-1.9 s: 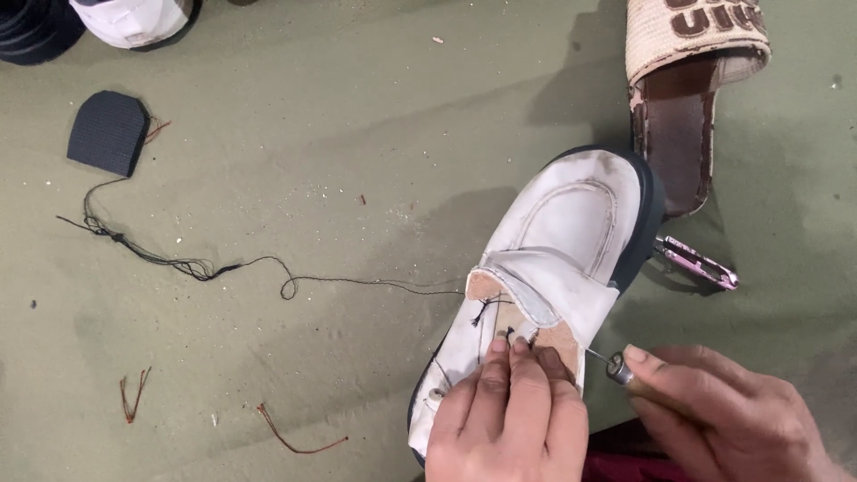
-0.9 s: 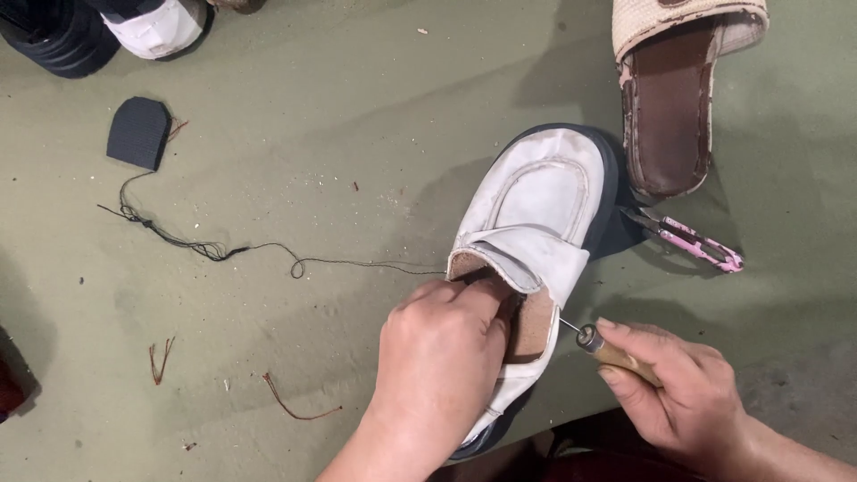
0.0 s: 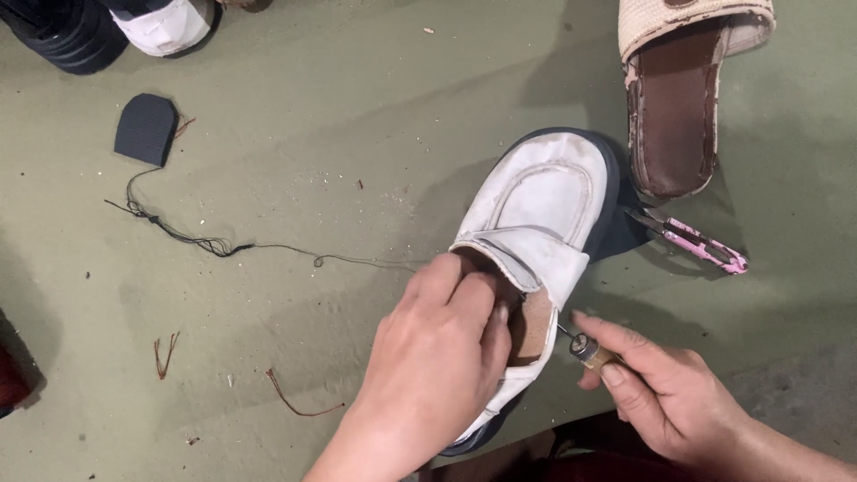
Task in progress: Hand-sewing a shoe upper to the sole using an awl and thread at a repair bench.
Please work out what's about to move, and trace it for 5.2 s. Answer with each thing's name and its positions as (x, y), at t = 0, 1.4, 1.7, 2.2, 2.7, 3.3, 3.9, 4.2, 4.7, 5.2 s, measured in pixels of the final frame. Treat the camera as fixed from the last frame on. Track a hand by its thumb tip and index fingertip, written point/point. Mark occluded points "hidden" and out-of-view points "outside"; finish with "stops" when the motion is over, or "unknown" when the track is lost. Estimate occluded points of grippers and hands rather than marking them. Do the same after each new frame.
white loafer with black sole: (522, 261) (527, 299) (522, 294) (532, 294) (534, 277) (523, 275) (508, 246) (496, 242) (495, 239) (521, 266)
wooden-handled awl: (596, 357) (572, 403) (582, 429) (576, 404) (578, 394) (581, 394) (651, 386) (731, 312) (675, 267) (675, 267)
long black thread: (281, 248) (477, 342) (479, 335) (481, 339) (492, 326) (501, 320) (564, 312) (530, 409) (530, 409) (524, 397)
left hand: (496, 311)/(480, 314) (492, 359)/(496, 363) (474, 351)/(489, 356) (485, 364)/(487, 346) (486, 359)/(453, 323) (502, 347)/(452, 316) (497, 325)/(436, 278) (488, 321)/(429, 275) (488, 317)/(436, 285) (492, 300)/(447, 319)
right hand: (611, 374)/(584, 320) (562, 412)/(546, 387) (565, 404)/(541, 385) (572, 423)/(552, 379) (578, 411)/(556, 385) (577, 420)/(564, 367) (653, 402)/(629, 358) (717, 328)/(726, 287) (563, 324)/(549, 293) (545, 316)/(528, 318)

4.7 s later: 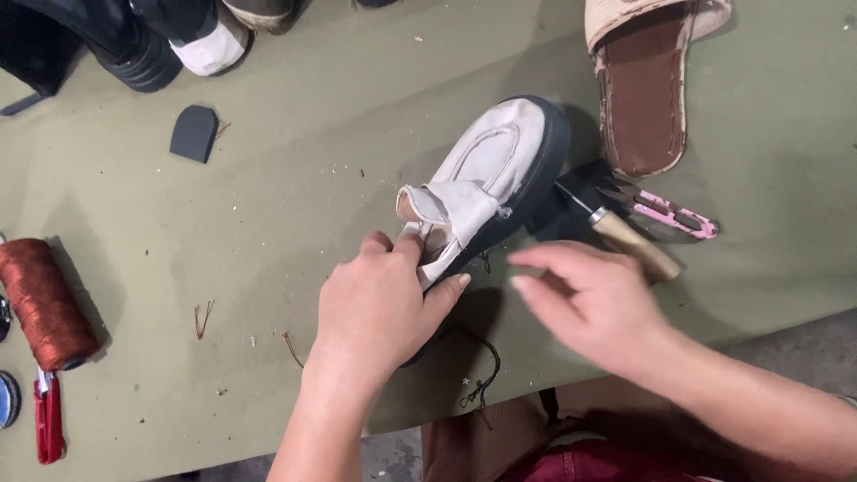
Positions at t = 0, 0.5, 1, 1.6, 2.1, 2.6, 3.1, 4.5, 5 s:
white loafer with black sole: (469, 214) (489, 236) (492, 224) (464, 226) (452, 212) (456, 224) (431, 179) (473, 187) (436, 198)
long black thread: (490, 355) (495, 355) (498, 354) (494, 346) (515, 335) (531, 328) (497, 325) (548, 298) (531, 241)
left hand: (460, 281)/(419, 257) (460, 264)/(428, 286) (456, 278)/(462, 267) (423, 248)/(431, 256) (399, 233)/(407, 245) (403, 233)/(413, 248) (354, 199)/(376, 209) (458, 187)/(433, 218) (429, 211)/(413, 234)
right hand: (520, 283)/(512, 259) (517, 284)/(502, 287) (533, 278)/(520, 275) (506, 295)/(495, 297) (598, 426)/(592, 434) (609, 393)/(557, 390) (521, 388)/(499, 403) (560, 377)/(527, 390) (760, 329)/(738, 297)

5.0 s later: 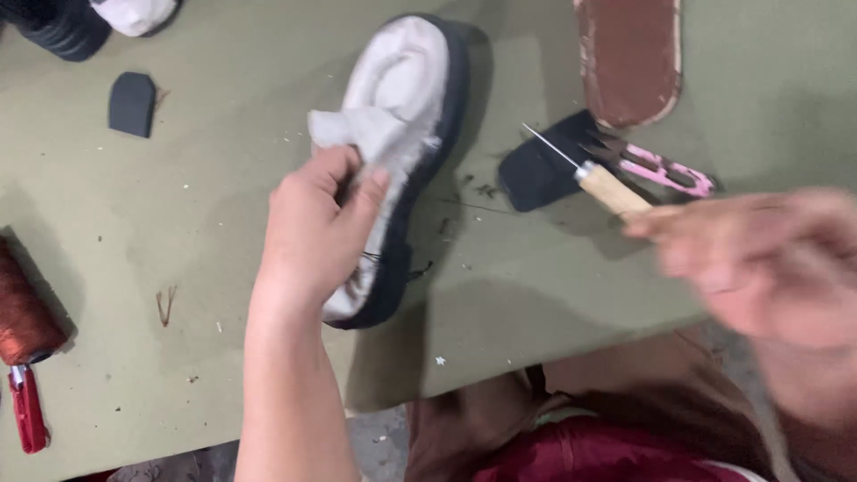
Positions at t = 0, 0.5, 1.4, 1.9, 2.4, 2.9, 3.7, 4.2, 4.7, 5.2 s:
white loafer with black sole: (391, 161) (390, 164) (390, 193) (404, 203) (407, 204) (406, 208) (385, 220) (385, 216) (376, 213) (336, 218)
long black thread: (482, 208) (509, 148) (559, 40) hidden hidden hidden (424, 249) (437, 271) (449, 304) (491, 65)
tangled clump of black thread: hidden (395, 180) (407, 242) (227, 236) (157, 200) (242, 142) stops
left hand: (380, 176)/(362, 203) (266, 202)/(275, 191) (376, 198)/(372, 193) (210, 201)/(238, 214) (132, 183)/(128, 193) (230, 177)/(184, 156) (283, 220)/(253, 176) (407, 303)/(341, 238) (381, 294)/(373, 237) (359, 304)/(336, 278)

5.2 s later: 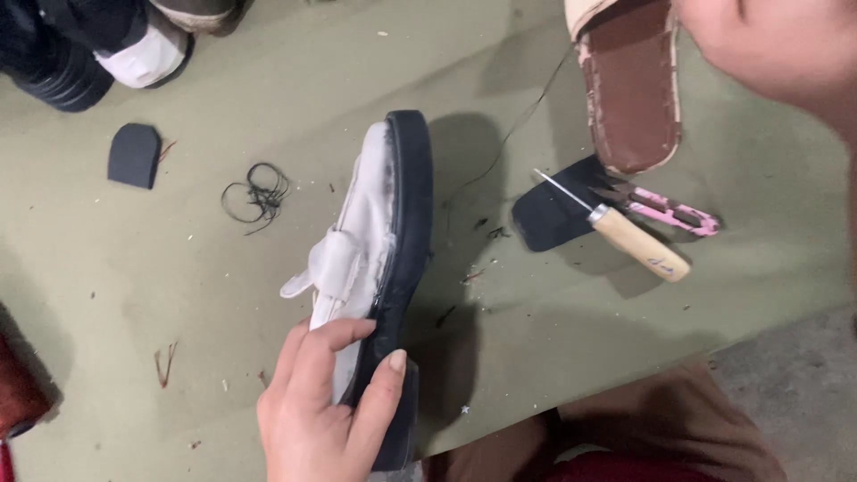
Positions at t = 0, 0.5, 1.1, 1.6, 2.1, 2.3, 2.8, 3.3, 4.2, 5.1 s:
white loafer with black sole: (368, 274) (374, 273) (415, 262) (407, 262) (409, 263) (409, 263) (412, 262) (409, 266) (398, 261) (399, 260)
wooden-handled awl: (629, 237) (635, 230) (573, 336) (556, 330) (552, 329) (552, 327) (526, 332) (504, 335) (517, 334) (509, 332)
long black thread: (516, 127) (502, 92) stops
left hand: (396, 362)/(370, 336) (406, 362)/(371, 338) (451, 391)/(401, 342) (452, 403)/(393, 338) (452, 404)/(391, 341) (453, 404)/(392, 340) (455, 397)/(397, 341) (449, 391)/(405, 341) (439, 389)/(405, 341) (443, 385)/(411, 339)
right hand: (645, 94)/(666, 140) (630, 264)/(633, 214) (578, 355)/(562, 307) (567, 353)/(544, 307) (562, 350)/(539, 307) (562, 350)/(536, 306) (543, 354)/(519, 316) (508, 346)/(498, 320) (528, 348)/(504, 306) (526, 343)/(502, 324)

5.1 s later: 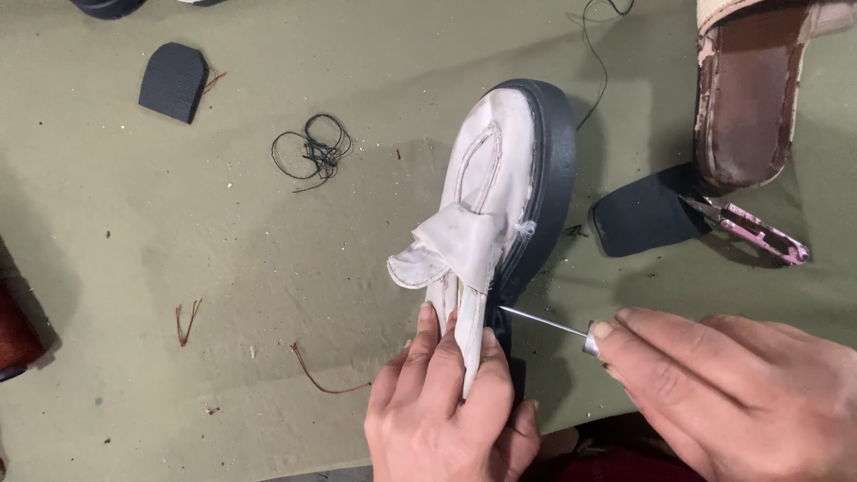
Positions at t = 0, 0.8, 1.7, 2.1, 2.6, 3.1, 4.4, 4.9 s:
white loafer with black sole: (485, 248) (484, 249) (485, 248) (489, 250) (486, 250) (487, 257) (483, 232) (468, 202)
wooden-handled awl: (603, 343) (630, 332) (620, 323) (642, 307) (642, 312) (642, 312) (637, 308) (575, 325)
left hand: (525, 391)/(492, 336) (528, 393)/(496, 335) (510, 374)/(505, 344) (525, 332)/(524, 353) (514, 343)/(522, 326) (517, 347)/(507, 308) (504, 341)/(506, 318) (501, 339)/(441, 278)
right hand: (627, 358)/(604, 335) (623, 348)/(602, 313) (617, 333)/(587, 317) (630, 323)/(622, 287) (618, 331)/(621, 285) (616, 328)/(626, 286) (623, 331)/(618, 278) (598, 381)/(593, 338)

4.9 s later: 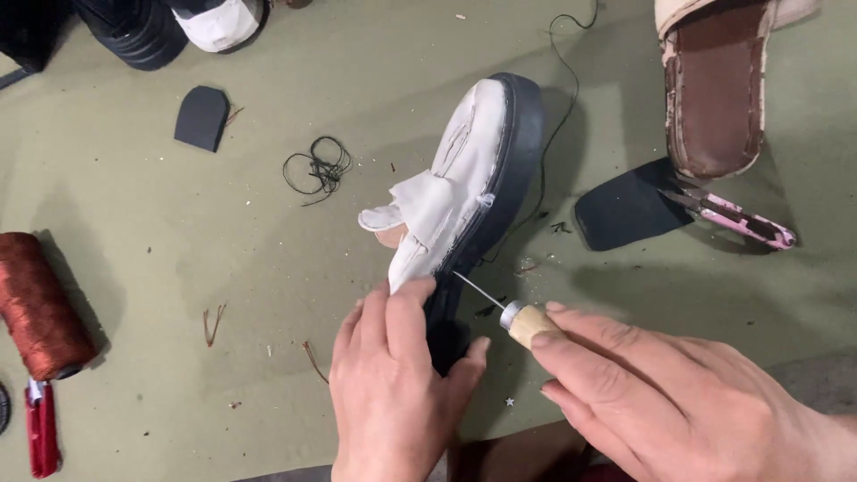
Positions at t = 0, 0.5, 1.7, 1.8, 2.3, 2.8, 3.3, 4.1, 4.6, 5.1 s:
white loafer with black sole: (449, 221) (445, 226) (438, 227) (447, 234) (476, 282) (534, 368) (537, 362) (521, 341) (467, 223) (483, 274)
wooden-handled awl: (532, 327) (508, 321) (516, 322) (558, 321) (590, 318) (655, 323) (634, 302) (776, 249) outside (683, 227)
left hand: (484, 346)/(425, 289) (460, 339)/(432, 287) (449, 337)/(440, 299) (475, 341)/(458, 313) (416, 277)/(471, 206) (419, 338)/(461, 306) (486, 332)/(520, 315) (471, 318)/(511, 272) (391, 247)/(398, 210) (481, 309)/(492, 362)
right hand: (556, 378)/(544, 337) (538, 357)/(515, 320) (540, 362)/(526, 324) (577, 359)/(554, 297) (582, 337)/(581, 295) (678, 301)/(655, 318) (647, 270)/(632, 288) (785, 277)/(739, 236) (821, 270)/(829, 228) (621, 229)/(628, 187)

